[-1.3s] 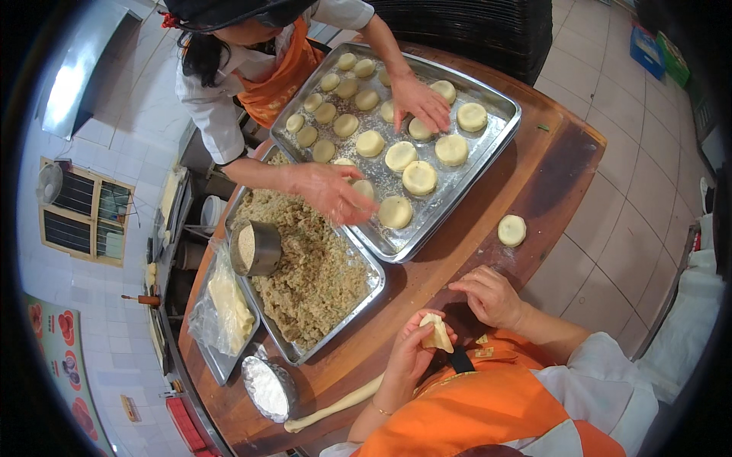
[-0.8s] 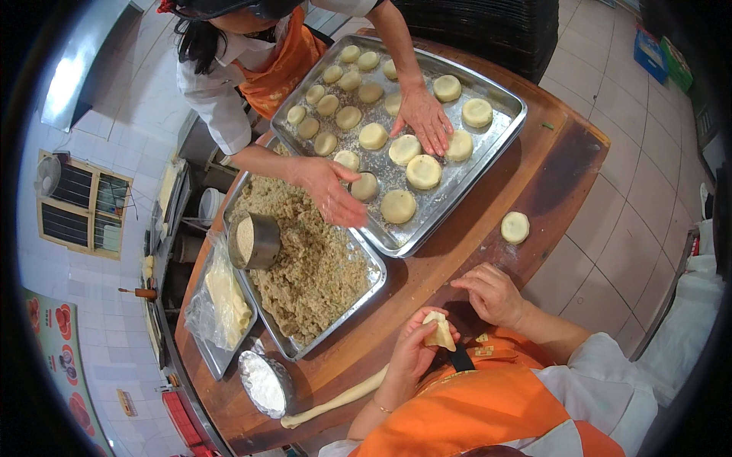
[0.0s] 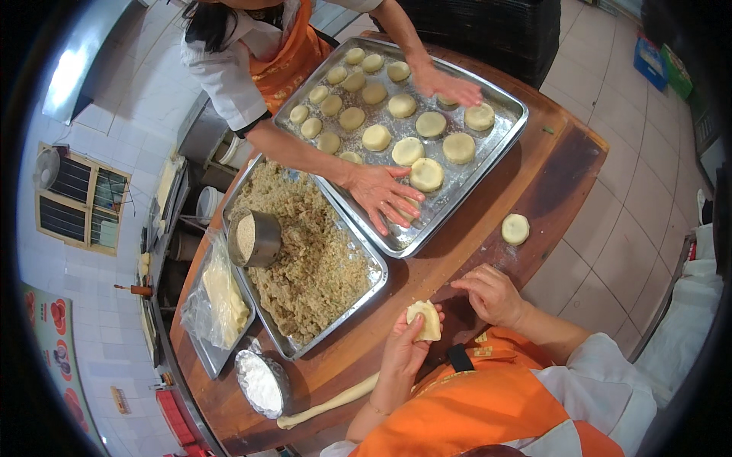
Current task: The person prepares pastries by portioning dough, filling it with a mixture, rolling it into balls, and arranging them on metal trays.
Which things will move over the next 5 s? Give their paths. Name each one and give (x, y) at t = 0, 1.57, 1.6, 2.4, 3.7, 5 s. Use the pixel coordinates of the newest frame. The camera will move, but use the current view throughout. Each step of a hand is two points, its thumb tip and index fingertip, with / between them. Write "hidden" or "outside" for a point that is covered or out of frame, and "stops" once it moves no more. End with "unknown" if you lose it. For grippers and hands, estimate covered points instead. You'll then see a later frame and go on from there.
dough wrapper cup: (424, 321) (399, 328) (399, 329) (390, 335) (380, 342) (374, 342)
left hand: (421, 315)/(424, 303) (391, 323)/(398, 311) (390, 324)/(398, 312) (384, 332)/(387, 318) (373, 338)/(374, 327) (370, 338)/(370, 328)
right hand: (474, 291)/(460, 285) (475, 287)/(460, 284) (476, 287)/(461, 284) (475, 287)/(461, 284) (441, 169)/(448, 158) (413, 163)/(413, 150)

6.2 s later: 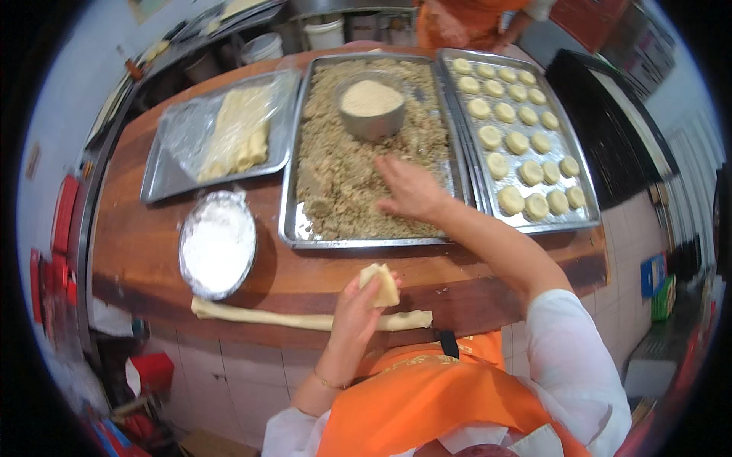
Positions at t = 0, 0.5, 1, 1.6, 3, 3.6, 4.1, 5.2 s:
dough wrapper cup: (380, 286) (369, 284) (373, 277) (373, 263) (384, 188) (382, 196) (377, 207) (363, 218)
left hand: (375, 277)/(381, 268) (359, 272)/(365, 263) (365, 265)/(370, 254) (363, 250)/(369, 239) (386, 184)/(391, 175) (359, 179)/(391, 170) (351, 188)/(376, 186) (335, 200)/(348, 201)
right hand: (379, 197)/(384, 164) (387, 204)/(394, 202) (394, 168)/(400, 176) (408, 154)/(411, 173) (398, 202)/(395, 186) (389, 205)/(392, 191) (385, 223)/(383, 208) (425, 236)/(423, 206)

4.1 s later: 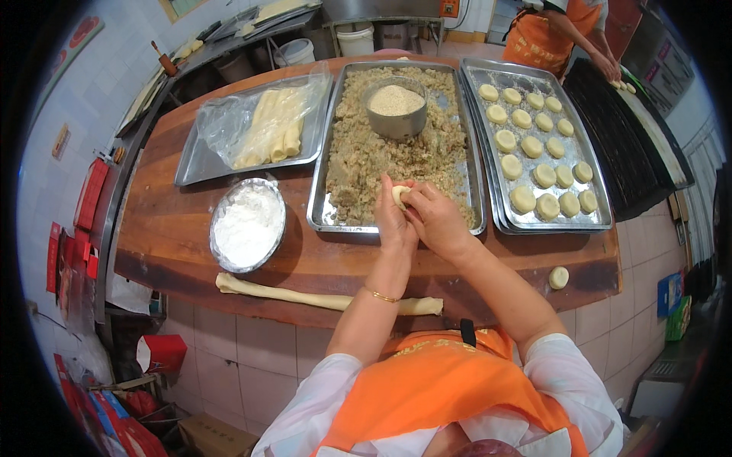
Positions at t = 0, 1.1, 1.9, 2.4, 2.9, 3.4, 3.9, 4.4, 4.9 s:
dough wrapper cup: (400, 197) (387, 208) (370, 241) (374, 240) (391, 242) (383, 249) (395, 240) (424, 257) (438, 270)
round filled pastry: (544, 176) (544, 176) (544, 176) (544, 176) (544, 176) (544, 176) (544, 176) (525, 143) (558, 132)
left hand: (378, 179)/(400, 179) (363, 189)/(375, 191) (352, 216)/(362, 221) (358, 215)/(368, 220) (374, 217)/(384, 223) (368, 222)/(377, 228) (377, 219)/(390, 219) (435, 262)/(431, 247) (443, 271)/(438, 257)
right hand: (406, 211)/(405, 195) (443, 229)/(442, 200) (519, 119)/(531, 102) (515, 124)/(522, 103) (558, 115)/(556, 109) (521, 161)/(516, 141) (534, 145)/(531, 135) (526, 153)/(528, 142) (563, 143)/(565, 138)

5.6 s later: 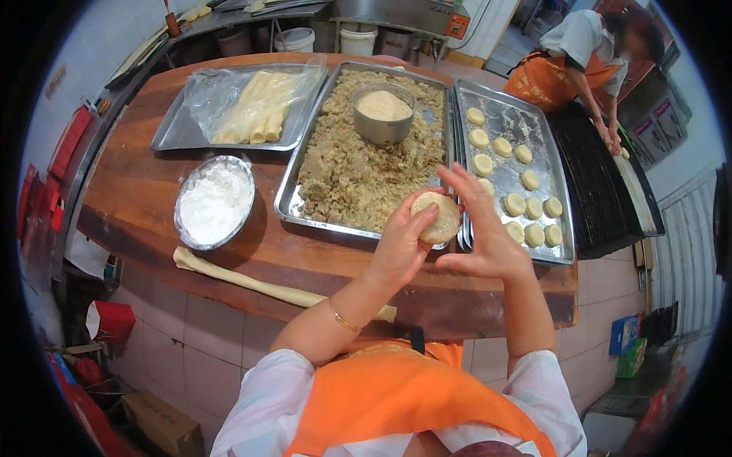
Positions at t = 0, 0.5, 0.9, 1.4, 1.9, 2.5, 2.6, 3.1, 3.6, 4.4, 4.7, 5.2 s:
round filled pastry: (436, 217) (433, 235) (439, 242) (421, 248) (427, 249) (428, 252) (424, 258) (419, 257) (414, 257) (377, 252) (375, 249) (345, 254)
left hand: (435, 206)/(441, 190) (427, 230)/(441, 208) (402, 222)/(436, 216) (399, 230)/(430, 220) (404, 223)/(437, 233) (398, 233)/(440, 235) (397, 232)/(440, 234) (394, 238)/(430, 222) (405, 244)/(430, 235) (395, 248)/(391, 239) (391, 247)/(386, 236) (324, 231)/(354, 231)
right hand: (434, 252)/(442, 183) (409, 255)/(422, 196) (415, 256)/(424, 209) (390, 268)/(402, 207) (409, 256)/(404, 212) (424, 244)/(397, 213) (412, 253)/(387, 222) (413, 253)/(379, 222) (411, 250)/(382, 237) (407, 255)/(403, 242) (407, 250)/(405, 241) (361, 266)/(357, 225)

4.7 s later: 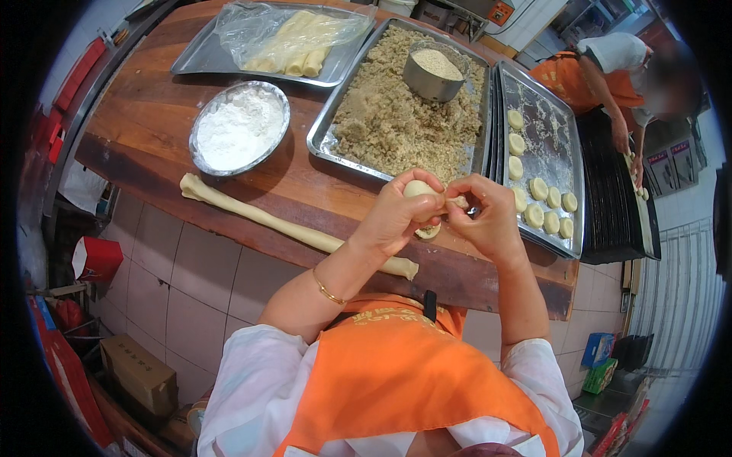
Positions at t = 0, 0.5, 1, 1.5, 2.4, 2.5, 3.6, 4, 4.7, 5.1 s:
round filled pastry: (420, 197) (383, 199) (422, 210) (425, 210) (428, 216) (427, 216) (431, 234) (429, 234) (424, 228) (438, 215)
small dough scrap: (459, 202) hidden hidden hidden hidden hidden (390, 213) stops
left hand: (438, 197)/(433, 185) (366, 169)/(397, 175) (398, 184)/(432, 180) (401, 192)/(436, 193) (400, 184)/(433, 195) (400, 185)/(434, 195) (406, 194)/(445, 217) (417, 206)/(440, 215) (443, 227)/(445, 207) (467, 229)/(466, 184)
right hand: (454, 203)/(454, 193) (405, 210)/(406, 168) (433, 188)/(406, 178) (432, 197)/(414, 180) (446, 227)/(436, 218) (446, 227)/(436, 218) (448, 246)/(444, 234) (452, 248)/(448, 233) (484, 225)/(485, 206) (488, 222)/(466, 194)

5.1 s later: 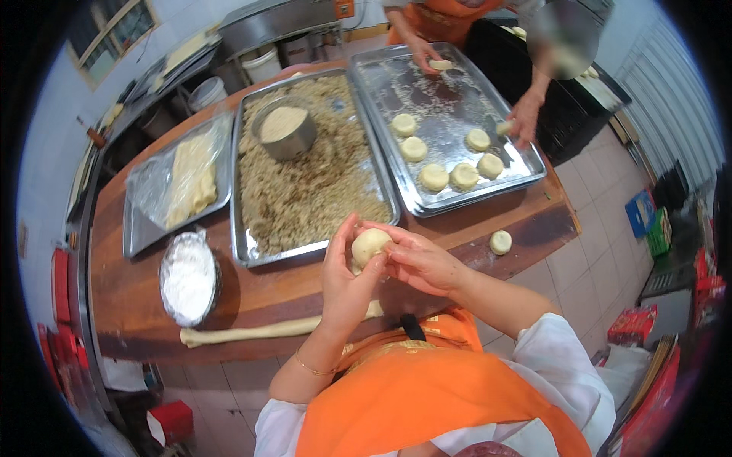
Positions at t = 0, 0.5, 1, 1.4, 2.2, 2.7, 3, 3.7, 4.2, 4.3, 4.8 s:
round filled pastry: (371, 247) (455, 135) (449, 119) (451, 126) (451, 131) (447, 114) stops
left hand: (381, 256)/(358, 217) (377, 232)/(374, 203) (352, 228)/(354, 211) (346, 224)/(348, 210) (329, 218)/(326, 205) (314, 233)/(313, 222) (299, 267)/(296, 254) (311, 289)/(312, 279) (319, 290)/(322, 280) (324, 284)/(328, 275) (352, 261)/(346, 250)
right hand: (388, 243)/(363, 225) (452, 130)/(451, 120) (446, 118)/(444, 102) (432, 89)/(434, 75) (426, 98)/(426, 82) (478, 120)/(470, 114) (450, 177)/(444, 172) (416, 271)/(412, 265) (416, 272)/(412, 267) (417, 269)/(413, 265) (371, 274)/(363, 239)

